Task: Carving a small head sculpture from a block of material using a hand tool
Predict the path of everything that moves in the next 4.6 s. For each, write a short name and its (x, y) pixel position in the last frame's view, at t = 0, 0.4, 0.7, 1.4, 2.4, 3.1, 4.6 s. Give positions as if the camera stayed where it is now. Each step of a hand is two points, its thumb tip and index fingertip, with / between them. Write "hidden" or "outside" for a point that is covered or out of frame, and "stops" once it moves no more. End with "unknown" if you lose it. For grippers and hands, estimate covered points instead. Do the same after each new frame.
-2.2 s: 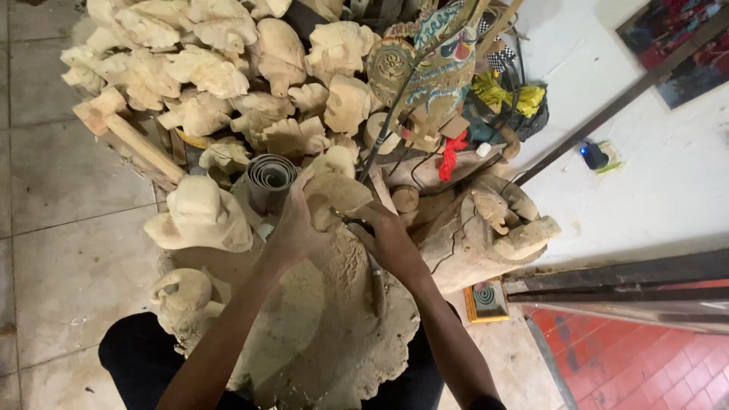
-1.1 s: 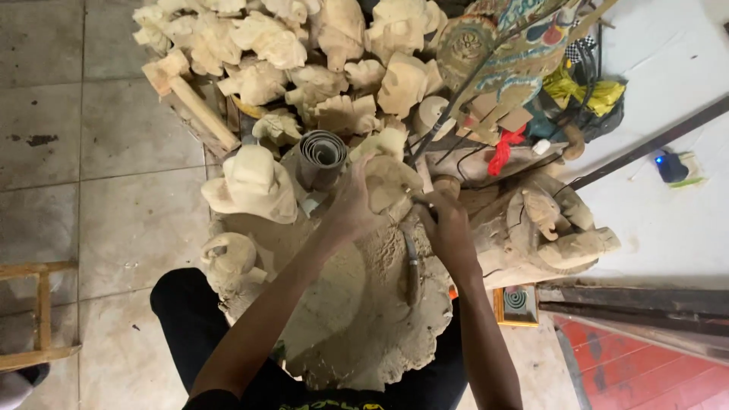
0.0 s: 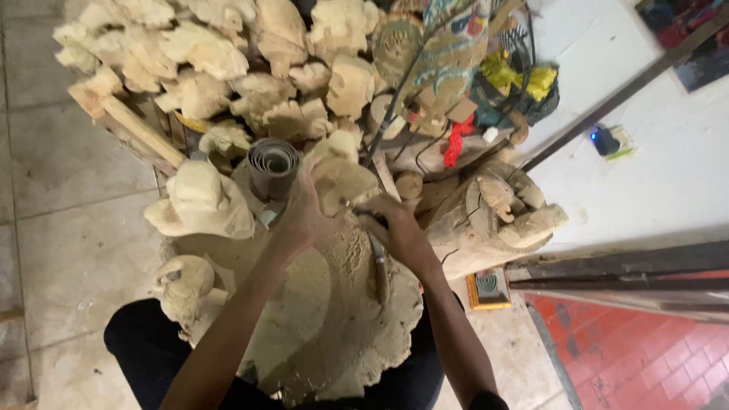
black corded rotary carving tool: (374, 216) (366, 208) (363, 213) (362, 187) (366, 179) (365, 178) (372, 218)
left hand: (346, 214)/(317, 157) (341, 223)/(318, 159) (340, 222)/(318, 158) (341, 225)/(324, 154) (339, 230)/(322, 159) (345, 234)/(328, 167) (336, 225)/(313, 160)
right hand: (355, 221)/(357, 212) (355, 209)/(357, 204) (343, 218)/(346, 210) (356, 185)/(356, 181) (357, 182)/(358, 174) (357, 181)/(356, 175) (353, 217)/(355, 209)

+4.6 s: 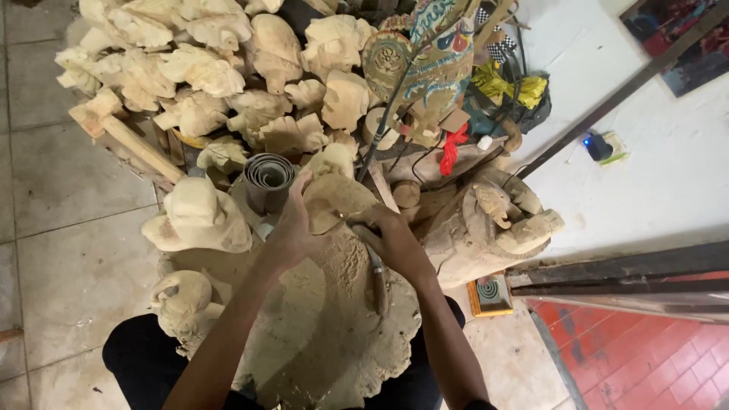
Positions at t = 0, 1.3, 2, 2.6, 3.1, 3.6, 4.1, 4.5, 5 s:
carved wooden figurine with a wide flat base: (336, 203) (321, 203) (327, 203) (327, 202) (326, 202) (321, 200) (323, 202) (321, 204) (319, 244)
black corded rotary carving tool: (368, 228) (353, 206) (367, 223) (363, 238) (370, 235) (387, 219) (393, 212) (391, 209) (386, 236)
left hand: (333, 236)/(309, 172) (336, 230)/(311, 160) (330, 232)/(303, 169) (329, 225)/(302, 170) (329, 223)/(296, 169) (323, 223)/(290, 171) (323, 224)/(294, 171) (321, 228)/(295, 173) (319, 227)/(300, 198)
right hand: (349, 227)/(351, 219) (332, 214)/(332, 207) (350, 223)/(349, 217) (347, 230)/(347, 221) (353, 226)/(354, 219) (372, 213)/(375, 205) (377, 215)/(377, 205) (376, 212)/(376, 200) (366, 236)/(369, 221)

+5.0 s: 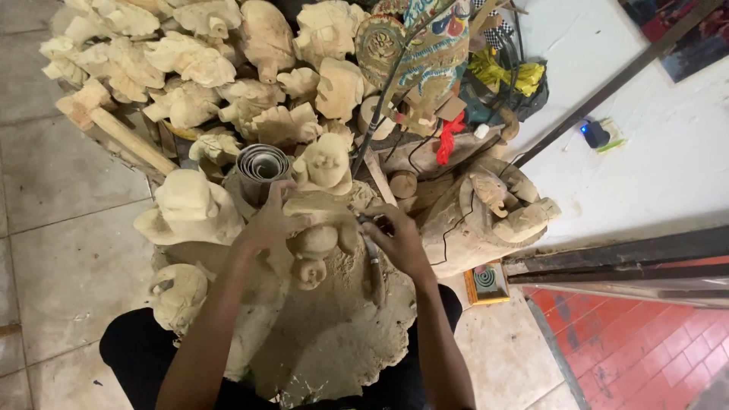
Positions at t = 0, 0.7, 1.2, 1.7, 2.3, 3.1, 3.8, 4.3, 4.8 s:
black corded rotary carving tool: (382, 225) (351, 239) (346, 246) (344, 243) (351, 230) (350, 235) stops
left hand: (314, 217)/(294, 188) (304, 206)/(290, 195) (308, 214)/(300, 191) (304, 215)/(294, 193) (308, 208)/(304, 187) (299, 205)/(301, 197) (300, 202)/(303, 193) (289, 199)/(301, 192) (289, 199)/(302, 195)
right hand: (362, 226)/(364, 210) (334, 238)/(337, 230) (329, 243)/(333, 237) (330, 239)/(335, 238) (337, 228)/(336, 219) (337, 230)/(334, 221) (334, 230)/(330, 221) stops

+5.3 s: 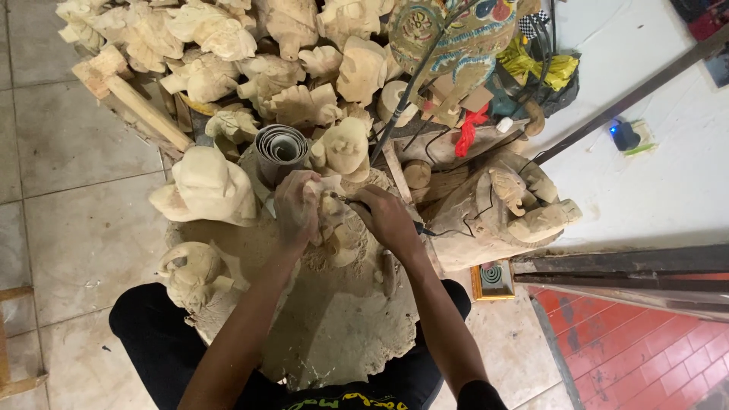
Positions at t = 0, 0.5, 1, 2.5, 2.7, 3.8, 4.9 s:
black corded rotary carving tool: (369, 210) (364, 206) (365, 211) (363, 222) (362, 224) (362, 217) (365, 205)
right hand: (349, 207)/(349, 203) (344, 205)/(344, 202) (345, 210)/(346, 207) (347, 218)/(345, 213) (346, 222)/(344, 216) (347, 215)/(346, 212) (346, 205)/(348, 202)

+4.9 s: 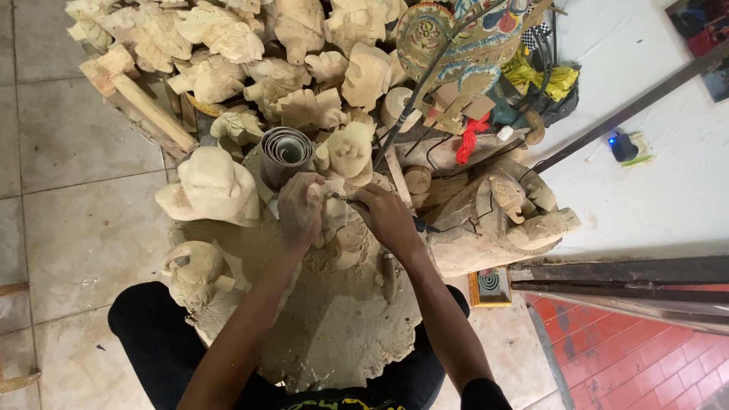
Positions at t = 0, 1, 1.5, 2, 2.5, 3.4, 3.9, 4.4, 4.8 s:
black corded rotary carving tool: (369, 208) (379, 217) (380, 216) (379, 217) (380, 217) (372, 216) (363, 228) stops
left hand: (308, 187)/(324, 184) (309, 185)/(324, 182) (315, 189)/(324, 184) (318, 191)/(325, 183) (312, 186)/(326, 182) (307, 185)/(323, 180) (305, 190)/(320, 184) (307, 203)/(313, 192) (307, 201)/(313, 190)
right hand: (351, 207)/(353, 205) (346, 213)/(345, 213) (344, 215)/(344, 213) (344, 220)/(343, 218) (344, 219)/(343, 218) (345, 217)/(343, 212) (345, 225)/(342, 219) (346, 220)/(346, 215) (348, 219)/(347, 213)

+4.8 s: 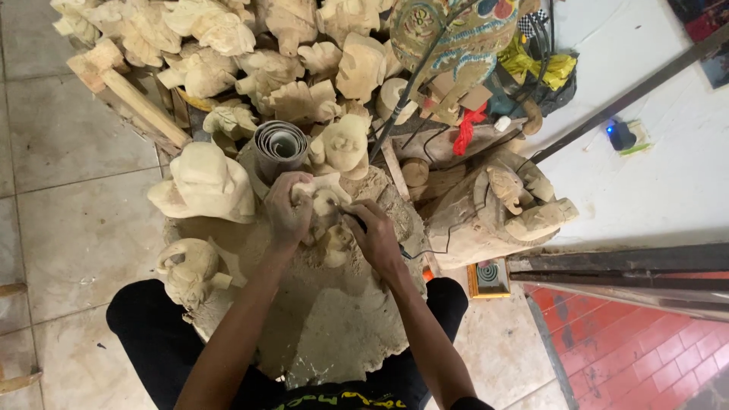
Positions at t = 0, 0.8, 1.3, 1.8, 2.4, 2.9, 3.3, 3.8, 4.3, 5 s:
carved wooden figurine with a wide flat base: (327, 215) (326, 214) (325, 212) (324, 213) (329, 206) (319, 209) (321, 218) (318, 217) (315, 213) (316, 203)
black corded rotary carving tool: (358, 221) (357, 220) (357, 219) (367, 212) (369, 212) (392, 210) (386, 207) (378, 211) (393, 208) (394, 207)
left hand: (303, 195)/(308, 184) (304, 195)/(309, 184) (302, 194)/(307, 183) (312, 190)/(301, 171) (320, 191)/(319, 169) (303, 193)/(297, 175) (303, 196)/(295, 185) (308, 217)/(295, 187) (327, 277)/(333, 239) (343, 248)/(327, 199)
right hand: (344, 213)/(343, 207) (340, 214)/(340, 210) (340, 214)/(340, 207) (355, 210)/(354, 195) (357, 208)/(357, 200) (380, 203)/(381, 194) (376, 204)/(375, 192) (367, 218)/(373, 200) (384, 223)/(393, 198) (402, 230)/(396, 193)

